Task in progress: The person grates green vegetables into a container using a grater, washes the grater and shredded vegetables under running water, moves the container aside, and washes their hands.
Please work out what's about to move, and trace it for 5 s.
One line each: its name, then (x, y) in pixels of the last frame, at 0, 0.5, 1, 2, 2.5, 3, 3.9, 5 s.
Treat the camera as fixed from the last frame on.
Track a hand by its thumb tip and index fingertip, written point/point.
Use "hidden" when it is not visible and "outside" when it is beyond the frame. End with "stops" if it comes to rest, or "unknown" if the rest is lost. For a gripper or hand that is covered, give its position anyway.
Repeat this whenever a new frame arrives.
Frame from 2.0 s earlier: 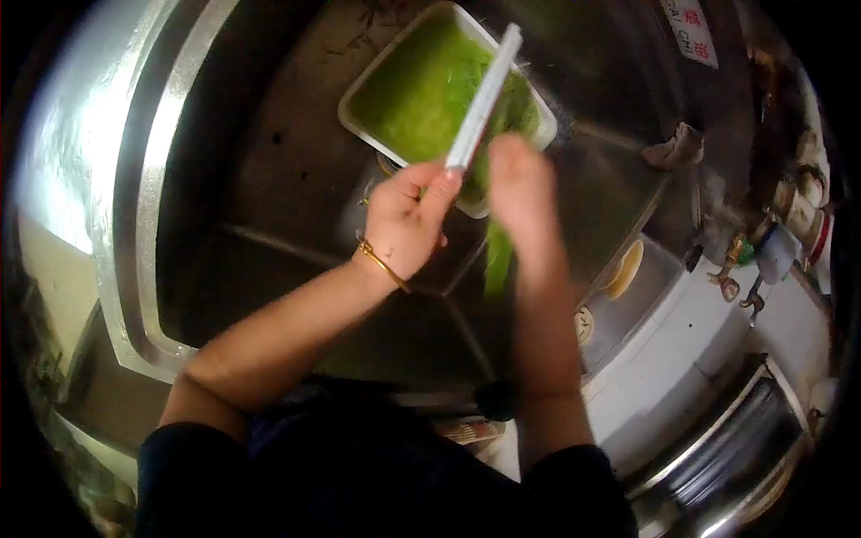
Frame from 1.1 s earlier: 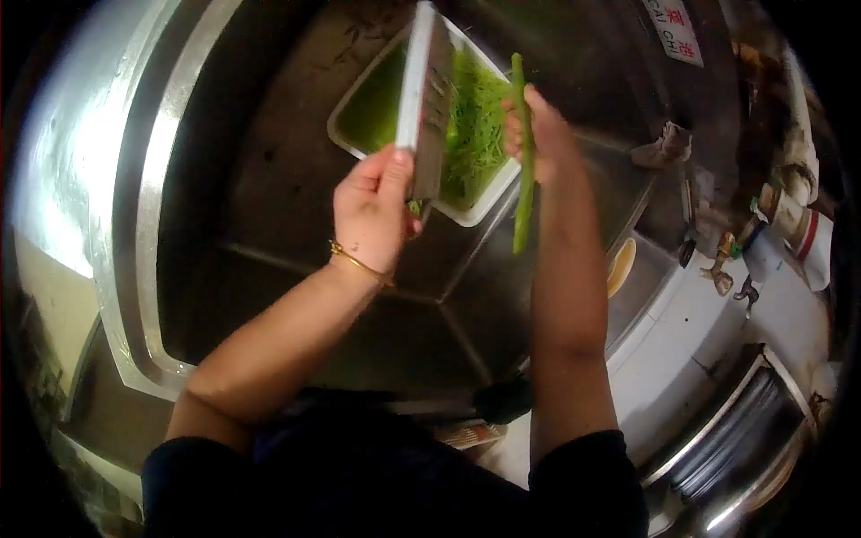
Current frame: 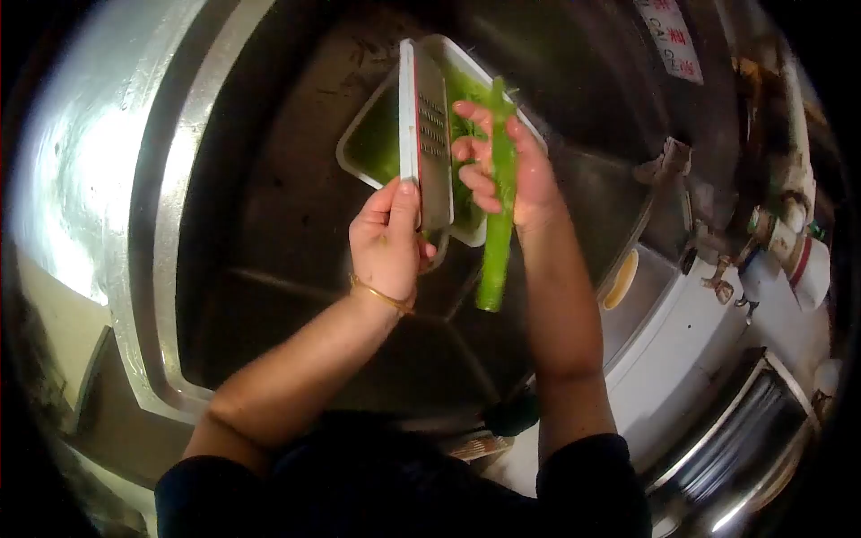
white flat grater with red trim: (426, 141) (437, 152) (447, 154) (480, 170) (457, 144) (451, 145) (427, 137) (430, 170)
long peeled green vegetable stalk: (502, 191) (468, 234) (474, 228) (501, 172) (472, 183) (464, 188) (505, 188) (468, 74)
left hand: (408, 181)/(424, 186) (415, 189)/(430, 200) (421, 192)/(435, 200) (453, 219)/(461, 218) (433, 190)/(447, 195) (433, 201)/(444, 200) (402, 176)/(416, 185) (406, 193)/(423, 207)
right hand: (505, 116)/(458, 119) (476, 187)/(487, 163) (478, 240)/(481, 205) (525, 132)/(529, 122) (482, 190)/(484, 175) (475, 164)/(476, 158) (514, 126)/(492, 128) outside

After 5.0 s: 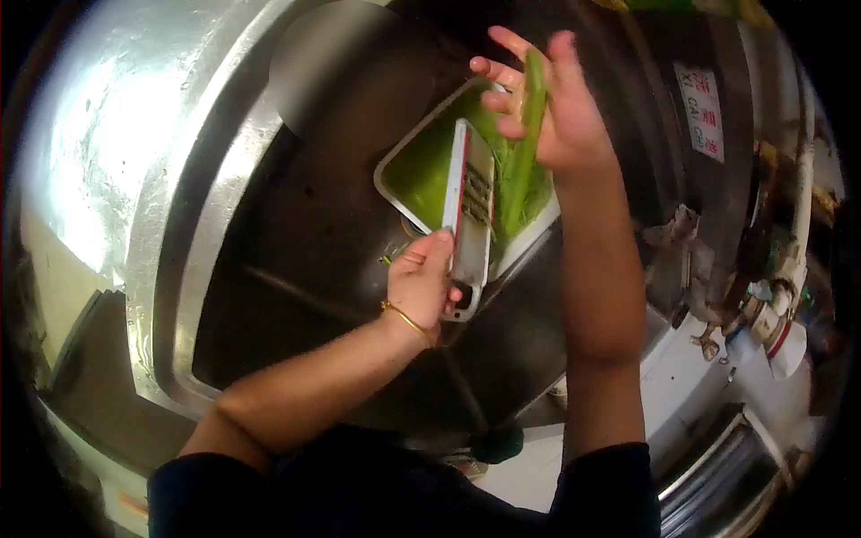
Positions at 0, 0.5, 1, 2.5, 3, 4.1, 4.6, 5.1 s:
white flat grater with red trim: (470, 213) (486, 199) (499, 213) (505, 202) (507, 211) (497, 212) (485, 207) (512, 210)
long peeled green vegetable stalk: (527, 134) (540, 226) (516, 256) (500, 250) (494, 259) (560, 188) (511, 210) (527, 241)
left hand: (444, 231)/(456, 245) (448, 218)/(460, 232) (470, 234)/(475, 237) (475, 243)/(481, 249) (477, 257)/(481, 260) (467, 245)/(474, 256) (446, 217)/(457, 232) (479, 242)/(485, 245)
right hand: (544, 32)/(499, 40) (529, 232)/(542, 208) (514, 284)/(535, 247) (508, 264)/(511, 251) (520, 228)/(519, 224) (574, 163)/(570, 158) (529, 249)/(539, 237) (537, 273)/(534, 238)

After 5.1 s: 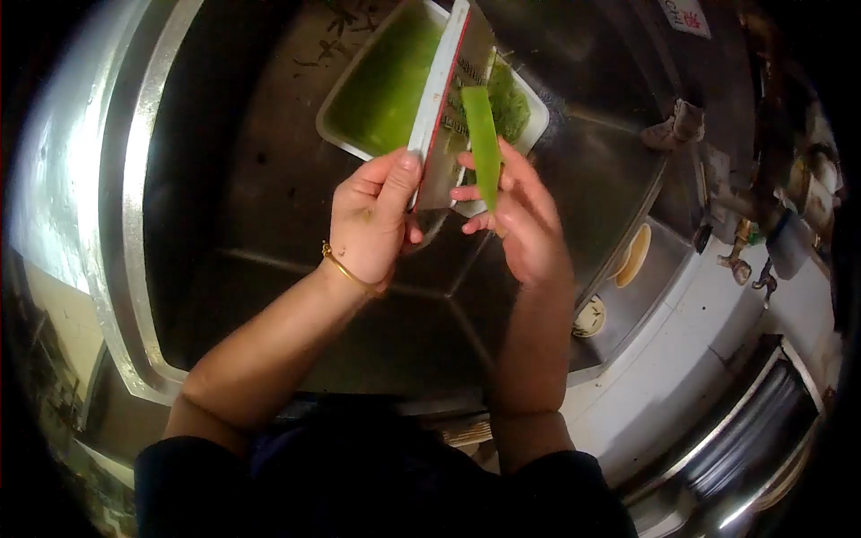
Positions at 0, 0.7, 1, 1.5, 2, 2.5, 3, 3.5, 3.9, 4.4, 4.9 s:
white flat grater with red trim: (449, 110) (477, 150) (476, 151) (453, 124) (443, 118) (471, 142) (451, 118) (450, 130) (459, 126) (458, 119) (430, 99)
long peeled green vegetable stalk: (482, 145) (519, 101) (510, 111) (478, 140) (463, 144) (511, 68) (508, 55) (492, 81) (493, 71) (496, 49) (453, 111)
left hand: (412, 154)/(430, 161) (441, 200)/(452, 206) (446, 207)/(456, 209) (418, 174)/(435, 187) (415, 169)/(431, 179) (433, 189)/(445, 193) (410, 162)/(426, 173) (417, 173)/(430, 189) (426, 182)/(439, 181) (421, 171)/(434, 174) (399, 154)/(418, 163)
right hand: (500, 181)/(493, 143) (517, 127)/(525, 95) (516, 131)/(521, 97) (488, 163)/(491, 127) (475, 157)/(477, 145) (524, 82)/(523, 85) (522, 58)/(516, 55) (496, 99)/(497, 103) (504, 81)/(506, 86) (514, 51)/(514, 60) (462, 121)/(467, 134)

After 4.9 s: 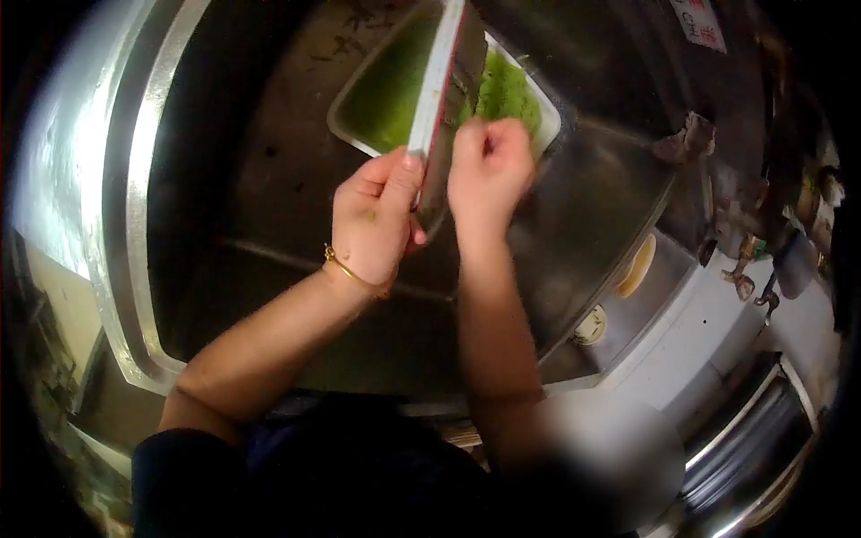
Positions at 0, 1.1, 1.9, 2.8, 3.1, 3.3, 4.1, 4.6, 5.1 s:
white flat grater with red trim: (445, 100) (460, 104) (492, 139) (373, 55) (391, 74) (390, 77) (394, 117) (423, 98) (457, 103)
long peeled green vegetable stalk: (467, 113) (496, 63) (541, 38) hidden hidden hidden hidden hidden hidden
thick peeled green vegetable stalk: hidden hidden hidden hidden hidden hidden (474, 91) (516, 68) (505, 108)
left hand: (411, 153)/(429, 163) (423, 165)/(438, 165) (446, 193)/(458, 198) (338, 107)/(357, 116) (350, 114)/(368, 126) (352, 114)/(371, 124) (352, 115)/(373, 123) (383, 132)/(401, 147) (427, 164)/(437, 159)
right hand: (476, 123)/(480, 137) (491, 81)/(496, 96) (560, 62)/(550, 71) (473, 76)/(476, 72) (444, 130)/(452, 98) (453, 131)/(468, 105) (467, 108)/(476, 98) (511, 85)/(526, 53) (505, 110)/(523, 71)

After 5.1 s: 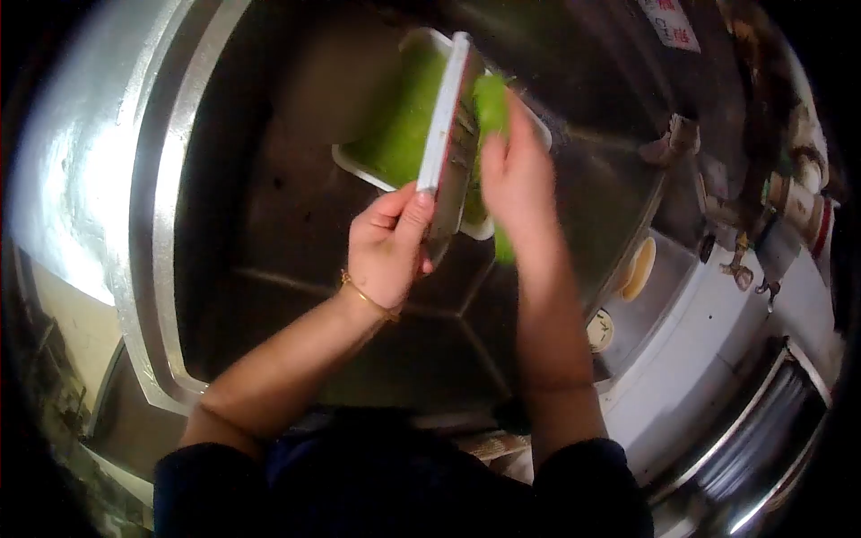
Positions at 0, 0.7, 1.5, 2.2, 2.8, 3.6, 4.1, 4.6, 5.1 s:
white flat grater with red trim: (449, 134) (459, 125) (439, 123) (451, 143) (438, 130) (409, 129) (474, 141) (461, 142) (453, 135)
thick peeled green vegetable stalk: (494, 134) (523, 153) (457, 194) (481, 168) (462, 178) (460, 188) (497, 192) (500, 163) (473, 175)
left hand: (426, 192)/(435, 186) (432, 188)/(440, 184) (418, 181)/(431, 183) (429, 198)/(442, 201) (416, 185)/(429, 187) (387, 166)/(406, 170) (443, 205)/(449, 199) (431, 197)/(440, 203) (425, 186)/(437, 187)
right hand: (494, 137)/(508, 97) (522, 146)/(540, 116) (466, 204)/(475, 178) (481, 155)/(490, 141) (459, 163)/(468, 151) (483, 246)/(489, 199) (509, 232)/(512, 195) (509, 207)/(509, 170) (490, 203)/(494, 162)

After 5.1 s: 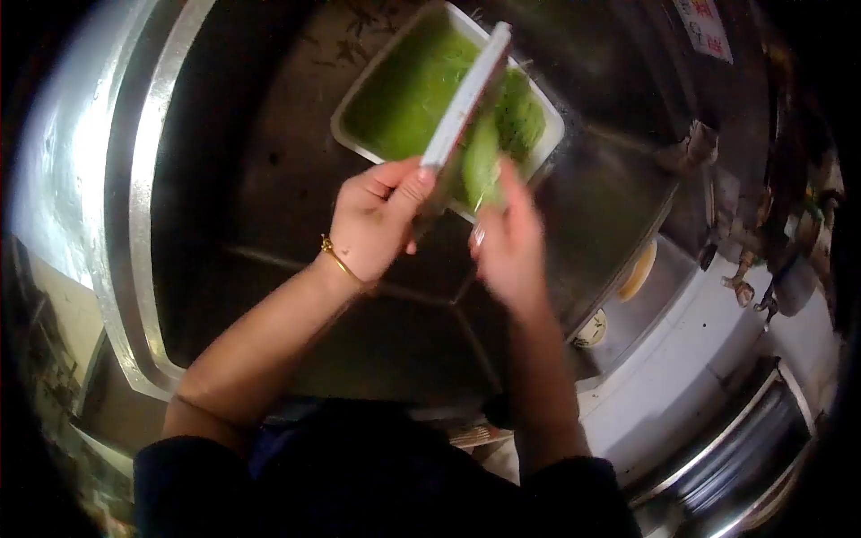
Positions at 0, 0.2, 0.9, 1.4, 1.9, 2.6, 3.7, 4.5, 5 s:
white flat grater with red trim: (464, 116) (460, 111) (451, 111) (429, 113) (449, 114) (454, 120) (460, 132) (450, 121) (441, 121)
thick peeled green vegetable stalk: (482, 161) (492, 144) (474, 149) (486, 143) (463, 176) (470, 164) (502, 112) (482, 131) (470, 142)
left hand: (430, 171)/(442, 172) (426, 167)/(436, 164) (423, 173)/(433, 173) (391, 148)/(409, 157) (421, 176)/(432, 173) (431, 177)/(435, 167) (425, 175)/(434, 173) (421, 168)/(431, 164) (407, 160)/(421, 161)
right hand: (498, 193)/(506, 149) (503, 184)/(512, 145) (483, 189)/(484, 157) (499, 186)/(510, 150) (475, 211)/(485, 170) (482, 194)/(484, 150) (515, 112)/(515, 105) (496, 147)/(498, 141) (481, 171)/(486, 146)

